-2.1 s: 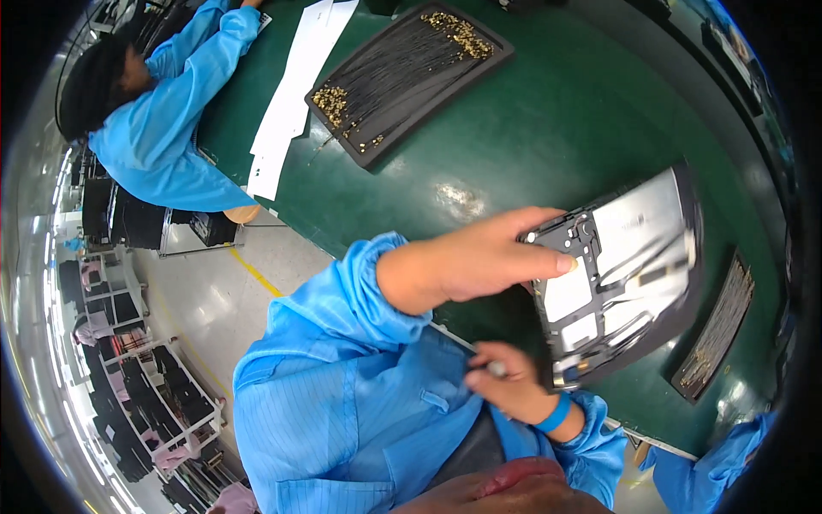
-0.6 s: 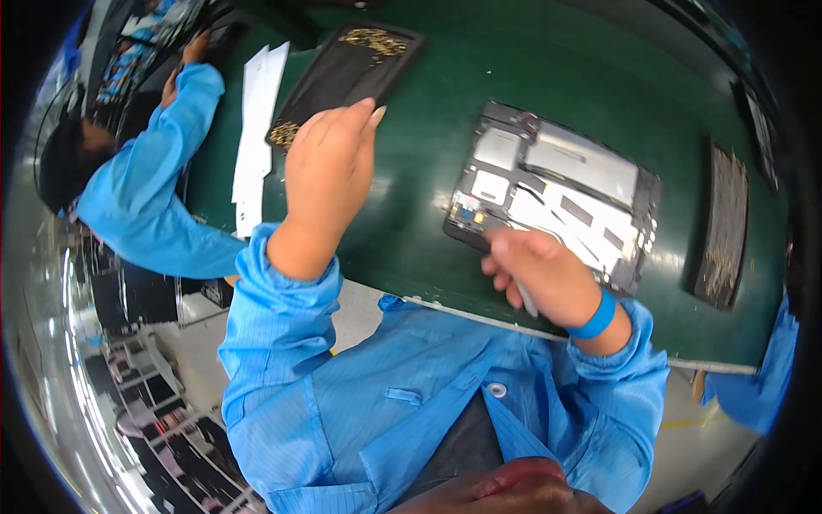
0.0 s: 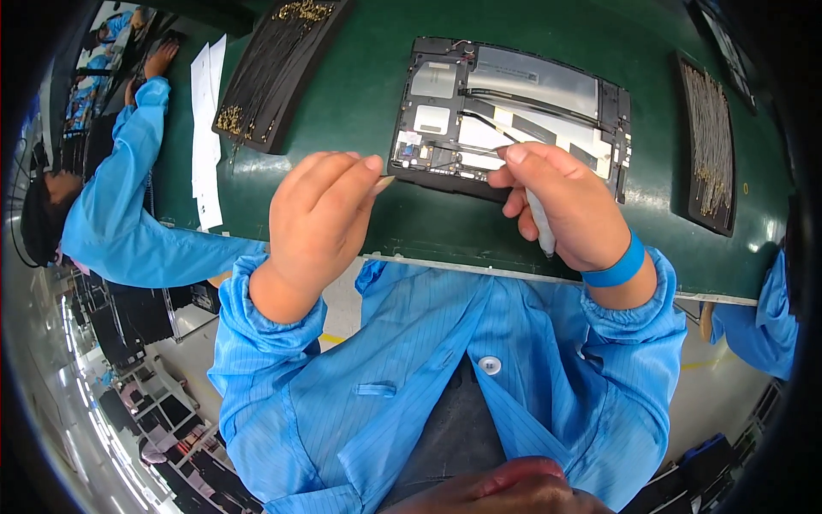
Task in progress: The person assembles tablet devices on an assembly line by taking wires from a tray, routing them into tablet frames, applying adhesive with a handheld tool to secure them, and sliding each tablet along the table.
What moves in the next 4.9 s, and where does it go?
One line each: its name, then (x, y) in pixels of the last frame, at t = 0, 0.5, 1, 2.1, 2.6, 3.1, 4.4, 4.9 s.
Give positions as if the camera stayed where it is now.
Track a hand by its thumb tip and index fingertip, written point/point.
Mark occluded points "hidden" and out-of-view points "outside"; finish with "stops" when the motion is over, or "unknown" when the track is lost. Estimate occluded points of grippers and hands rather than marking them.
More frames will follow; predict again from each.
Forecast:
white pen-shaped tool: (539, 221) (523, 255) (531, 236) (518, 161) (504, 155) (505, 153) hidden (725, 260)
thin black wire: (443, 153) (445, 190) hidden (370, 179) (376, 181) (414, 181) hidden hidden
left hand: (371, 182)/(377, 158) (404, 206)/(412, 180) (456, 196)/(465, 177) (454, 191)/(461, 173) (407, 183)/(413, 189) (413, 209)/(412, 197) (407, 184)/(418, 203) (431, 216)/(430, 207)
right hand: (518, 150)/(494, 158) (493, 196)/(478, 211) (521, 166)/(499, 173) (476, 148)/(483, 147) (522, 110)/(513, 99) (532, 99)/(516, 93) (705, 207)/(707, 212) (723, 236)/(713, 242)

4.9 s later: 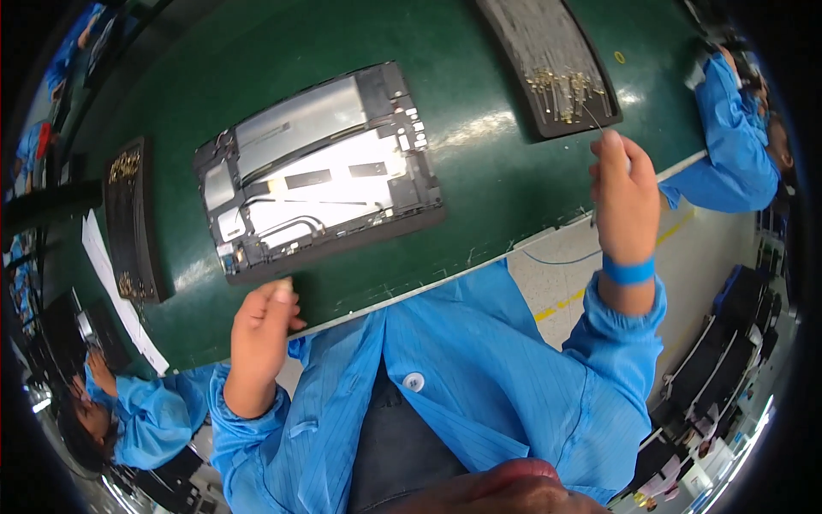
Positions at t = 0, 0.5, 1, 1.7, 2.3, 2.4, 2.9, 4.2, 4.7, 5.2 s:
open tablet frame on foam pad: (317, 171) (317, 171) (317, 171) (317, 171) (317, 171) (317, 171) (317, 171) (208, 24) hidden hidden
white pen-shaped tool: (625, 164) (439, 265) (413, 191) (403, 199) (397, 209) (414, 204) (466, 189) (219, 29) outside (316, 12)
thin gray wire: (584, 107) (319, 265) (270, 205) (271, 204) (270, 201) (273, 199) (292, 191) hidden hidden hidden
left hand: (284, 289)/(288, 277) (391, 295)/(387, 274) (362, 229)/(362, 214) (364, 228)/(364, 213) (364, 231)/(360, 214) (362, 232)/(360, 215) (264, 199)/(260, 193) (264, 175)/(246, 165) (265, 175)/(248, 165) (257, 180)/(240, 171)
right hand: (608, 141)/(602, 151) (405, 284)/(401, 286) (452, 145)/(427, 130) (431, 170)/(421, 151) (359, 184)/(365, 187) (346, 201)/(355, 199) (474, 120)/(457, 128) (169, 15)/(201, 16) outside outside

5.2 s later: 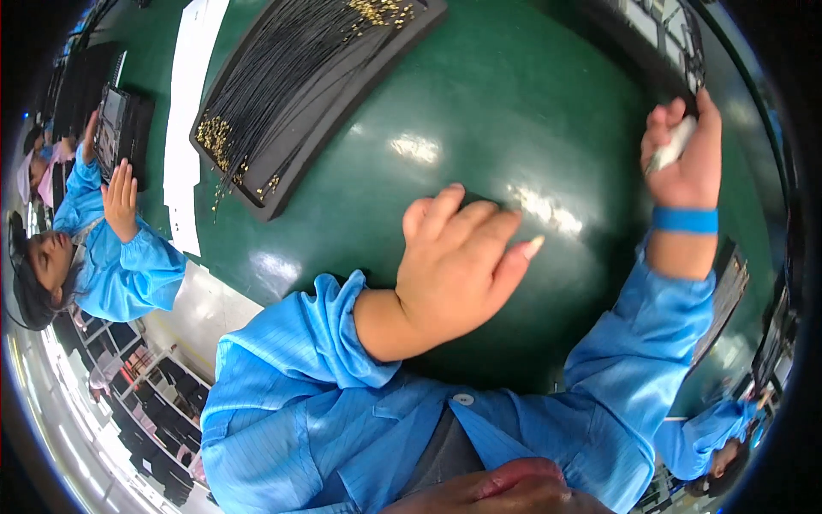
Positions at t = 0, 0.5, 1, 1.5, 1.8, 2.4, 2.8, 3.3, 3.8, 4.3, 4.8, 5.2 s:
open tablet frame on foam pad: (655, 36) (576, 276) (566, 297) stops
white pen-shaped tool: (670, 145) (486, 384) (441, 375) (444, 365) (446, 348) (496, 365) (536, 376) (511, 391) (558, 337) (550, 332) (545, 331) (531, 339)
thin black wire: hidden hidden hidden hidden (287, 56) (477, 277) (493, 321) (430, 324) (402, 273) stops
left hand: (515, 245)/(506, 214) (519, 290)/(544, 242) (307, 67)/(282, 60) (263, 65)/(254, 68) (262, 78)/(253, 73) (424, 284)/(432, 291) (427, 322)/(444, 339) (459, 337)/(481, 343) (480, 303)/(499, 302) (480, 302)/(501, 299) (482, 303)/(500, 300) (478, 306)/(494, 301)
right hand: (687, 92)/(673, 100) (468, 387)/(455, 365) (422, 388)/(410, 356) (423, 378)/(415, 347) (424, 362)/(417, 335) (503, 337)/(480, 315) (552, 339)/(526, 313) (515, 355)/(491, 341) (622, 334)/(611, 278) (593, 339)/(603, 295) (585, 334)/(594, 295) (517, 321)/(520, 307)

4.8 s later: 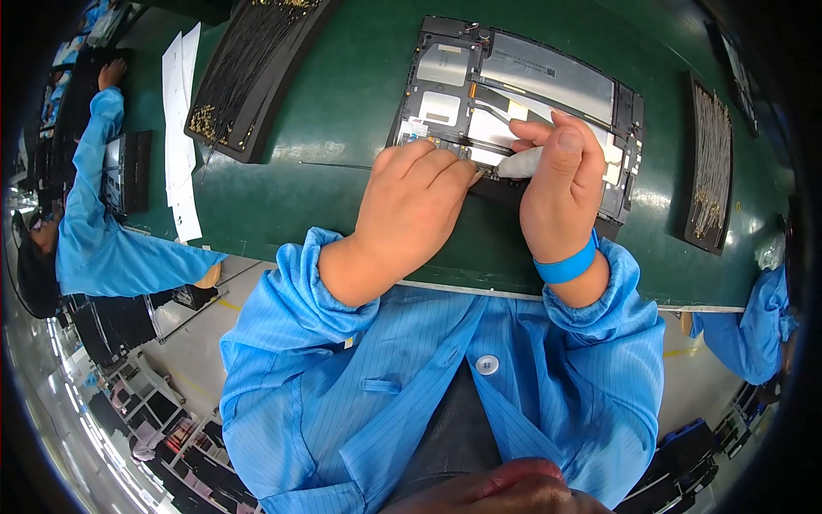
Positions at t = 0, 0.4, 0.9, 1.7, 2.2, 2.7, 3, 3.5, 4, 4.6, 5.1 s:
white pen-shaped tool: (521, 163) (508, 169) (534, 152) (526, 158) (517, 159) (509, 148) (516, 135) (517, 140) (462, 124) hidden hidden
thin black wire: (367, 167) (368, 169) (369, 165) (367, 167) (367, 167) (360, 173) (396, 152) (428, 187) (439, 167) (403, 151) (493, 76)
left hand: (460, 185)/(473, 168) (457, 187)/(467, 171) (460, 184)/(471, 167) (459, 184)/(471, 167) (457, 185)/(469, 167) (451, 196)/(451, 178) (377, 149)/(388, 156) (427, 234)/(427, 217) (429, 197)/(432, 192) (414, 191)/(419, 185) (394, 174)/(412, 182)
right hand: (557, 137)/(552, 113) (476, 140)/(483, 146) (583, 109)/(556, 101) (566, 119)/(549, 103) (549, 130)/(540, 108) (532, 88)/(514, 89) (558, 74)/(528, 77) (556, 78)/(528, 80) (453, 134)/(454, 126) (436, 125)/(439, 128) (552, 100)/(540, 103)

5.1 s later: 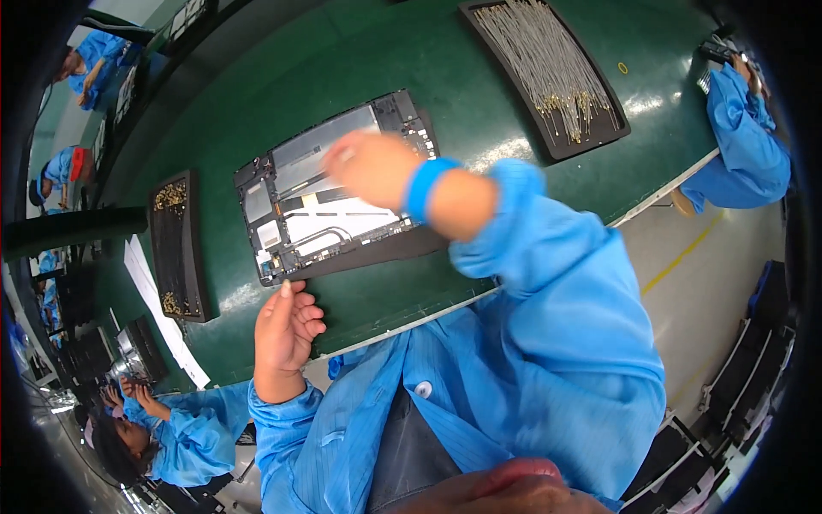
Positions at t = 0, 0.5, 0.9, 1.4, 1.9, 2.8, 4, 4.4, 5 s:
open tablet frame on foam pad: (337, 186) (337, 186) (337, 186) (337, 186) (337, 186) (337, 186) (337, 186) (348, 187) (325, 223)
white pen-shaped tool: hidden hidden hidden hidden (431, 295) (418, 212) (410, 211) (480, 216) (454, 269)
thin gray wire: hidden hidden (559, 82) (620, 92) (336, 277) (314, 197) (341, 214) hidden hidden
left hand: (284, 288)/(302, 285) (278, 289)/(302, 287) (280, 290)/(301, 288) (333, 295)/(338, 282) (384, 307)/(382, 287) (382, 246)/(383, 227) (327, 240)/(328, 226) (262, 268)/(267, 267) (200, 261)/(217, 244)
right hand: (331, 169)/(337, 171) (554, 110)/(569, 106) (570, 107)/(574, 116) (637, 113)/(634, 117) (389, 289)/(394, 300) (445, 173)/(432, 148) (402, 158)/(400, 159) (462, 155)/(465, 146) (411, 219)/(416, 254)

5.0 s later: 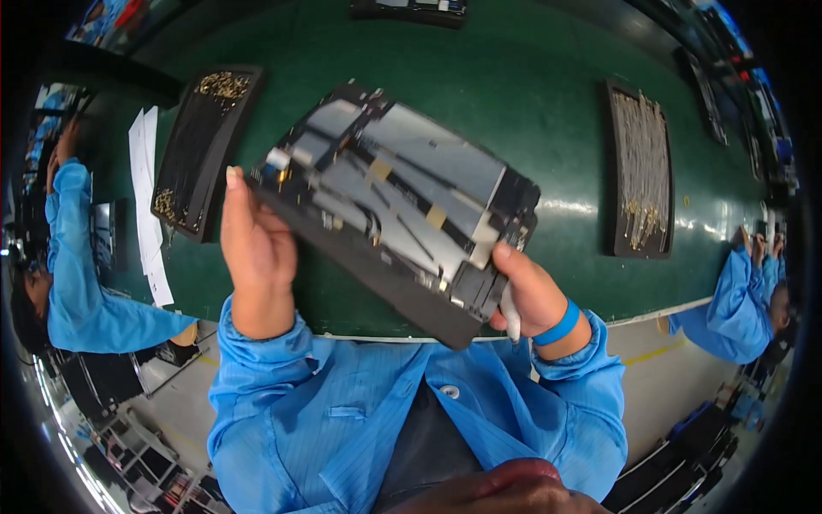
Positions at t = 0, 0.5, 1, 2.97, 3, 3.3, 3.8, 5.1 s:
open tablet frame on foam pad: (396, 206) (320, 56) (212, 24) hidden hidden hidden hidden hidden
white pen-shaped tool: (510, 310) (363, 210) (431, 284) (413, 308) (413, 310) (424, 296) (448, 286) (417, 222)
thin black wire: hidden hidden hidden (192, 134) (193, 133) (320, 222) (356, 238) (292, 261)
left hand: (236, 181)/(261, 169) (245, 134)/(268, 124) (211, 37)/(227, 53) (179, 155)/(177, 160) (180, 154)/(179, 157) (275, 217)/(268, 212) (300, 254)/(295, 246) (373, 249)/(375, 234)
right hand: (495, 249)/(475, 279) (337, 96)/(317, 141) (412, 230)/(397, 226) (370, 282)/(364, 282) (371, 280)/(365, 282) (386, 254)/(385, 258) (423, 227)/(409, 229) (444, 183)/(438, 163)

